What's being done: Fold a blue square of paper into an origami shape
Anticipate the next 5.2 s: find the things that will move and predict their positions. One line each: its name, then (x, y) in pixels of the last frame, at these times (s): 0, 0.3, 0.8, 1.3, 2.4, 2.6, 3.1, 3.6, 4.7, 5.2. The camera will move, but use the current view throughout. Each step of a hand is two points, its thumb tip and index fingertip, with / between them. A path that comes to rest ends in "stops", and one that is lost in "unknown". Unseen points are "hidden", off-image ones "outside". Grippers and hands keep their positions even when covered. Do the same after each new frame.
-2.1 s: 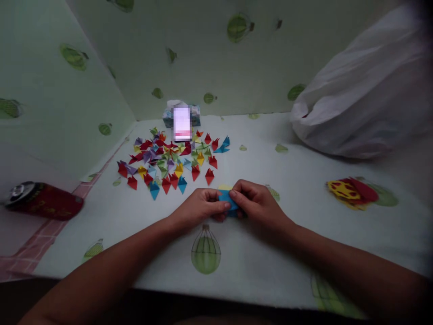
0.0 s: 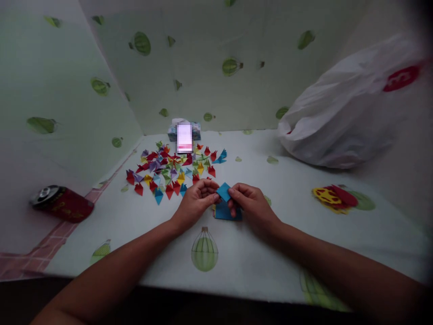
right hand: (226, 189)/(231, 201) (226, 189)/(230, 202) (226, 190)/(230, 203) (226, 189)/(230, 203) (223, 192)/(228, 205) (225, 192)/(225, 193) (226, 195)/(224, 187) (227, 194)/(224, 186) (228, 196)/(224, 192) (225, 198)/(225, 192)

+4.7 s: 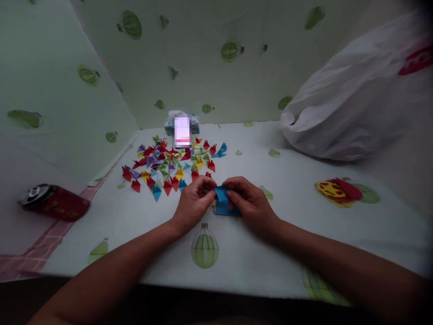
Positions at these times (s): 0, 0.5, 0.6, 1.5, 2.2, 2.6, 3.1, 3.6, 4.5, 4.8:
left hand: (218, 191)/(216, 188) (218, 192)/(215, 189) (217, 192)/(215, 188) (221, 194)/(219, 189) (221, 193)/(219, 195) (221, 195)/(220, 196) (222, 193)/(219, 194) (221, 193)/(218, 193) (219, 193)/(218, 190) (218, 188)/(219, 188)
right hand: (228, 193)/(224, 188) (225, 194)/(225, 188) (221, 199)/(224, 188) (224, 194)/(223, 191) (224, 193)/(230, 199) (224, 194)/(230, 200) (224, 192)/(229, 199) (226, 192)/(231, 198) (226, 194)/(228, 192) (227, 193)/(227, 192)

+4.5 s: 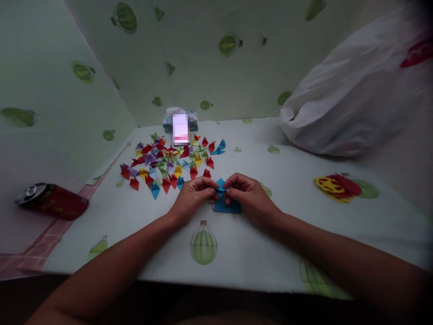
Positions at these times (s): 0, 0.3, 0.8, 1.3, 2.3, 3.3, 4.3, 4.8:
folded blue origami paper: (221, 187) (220, 186) (221, 187) (222, 185) (221, 186) (221, 187) (221, 196) (223, 199)
left hand: (217, 190)/(217, 187) (216, 185)/(218, 185) (219, 182)/(219, 185) (219, 187)/(217, 193) (217, 187)/(214, 188) (216, 187)/(211, 188) (220, 191)/(215, 193) (222, 191)/(218, 199)
right hand: (225, 191)/(226, 189) (226, 189)/(225, 188) (225, 190)/(222, 189) (222, 190)/(227, 195) (223, 188)/(233, 199) (230, 176)/(231, 187) (220, 190)/(227, 197) (222, 189)/(232, 202)

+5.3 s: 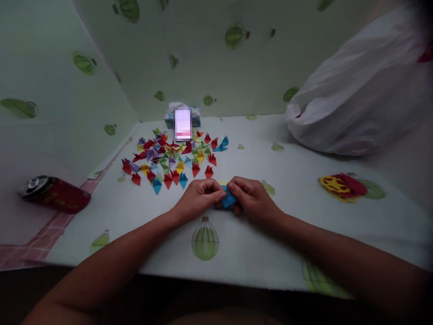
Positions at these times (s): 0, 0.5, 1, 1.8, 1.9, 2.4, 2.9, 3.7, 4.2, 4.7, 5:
folded blue origami paper: (228, 197) (222, 195) (227, 198) (225, 188) (225, 186) (223, 186) (225, 183) (224, 188) stops
left hand: (228, 194)/(222, 199) (225, 187)/(217, 194) (227, 193)/(220, 200) (224, 187)/(220, 183) (223, 185)/(218, 180) (221, 185)/(218, 182) (224, 187)/(224, 180) (224, 186)/(221, 185) (221, 180)/(223, 184) stops
right hand: (226, 183)/(232, 199) (223, 191)/(230, 203) (224, 188)/(228, 196) (227, 183)/(227, 183) (227, 183)/(227, 178) (227, 185)/(229, 184) (229, 178)/(230, 183) (227, 185)/(230, 190) (229, 179)/(230, 184) (226, 178)/(226, 185) (225, 180)/(226, 186)

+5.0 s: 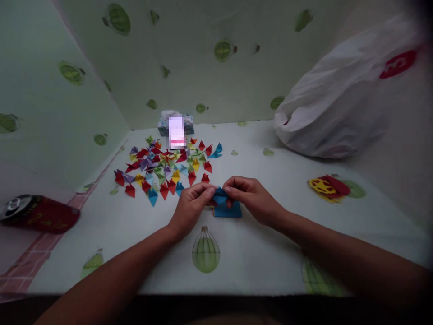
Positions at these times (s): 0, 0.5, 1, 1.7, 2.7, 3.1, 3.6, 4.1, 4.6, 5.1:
folded blue origami paper: (220, 195) (222, 197) (226, 206) stops
left hand: (217, 189)/(220, 193) (222, 194)/(220, 195) (229, 203)/(225, 203) (224, 196)/(225, 201) (224, 197)/(224, 200) (224, 197)/(224, 201) (225, 197)/(223, 201) (222, 193)/(223, 203) (224, 196)/(223, 202) (225, 195)/(223, 201)
right hand: (223, 189)/(224, 195) (225, 193)/(226, 197) (229, 199)/(229, 203) (232, 200)/(220, 199) (226, 197)/(229, 201) (227, 199)/(229, 204) (228, 194)/(228, 202) (228, 201)/(228, 204) stops

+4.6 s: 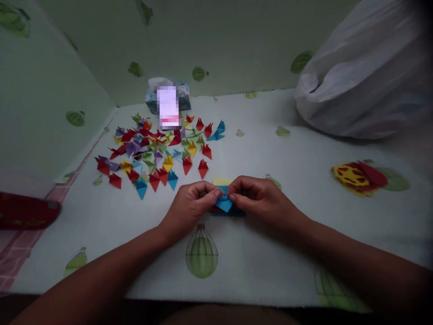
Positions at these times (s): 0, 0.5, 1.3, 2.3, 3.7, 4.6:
folded blue origami paper: (225, 203) (225, 203) (227, 204) (228, 189) (224, 193) (224, 200)
left hand: (224, 191)/(223, 198) (225, 191)/(223, 197) (227, 197)/(223, 200) (230, 198)/(228, 195) (224, 192)/(216, 192) (223, 191)/(221, 196)

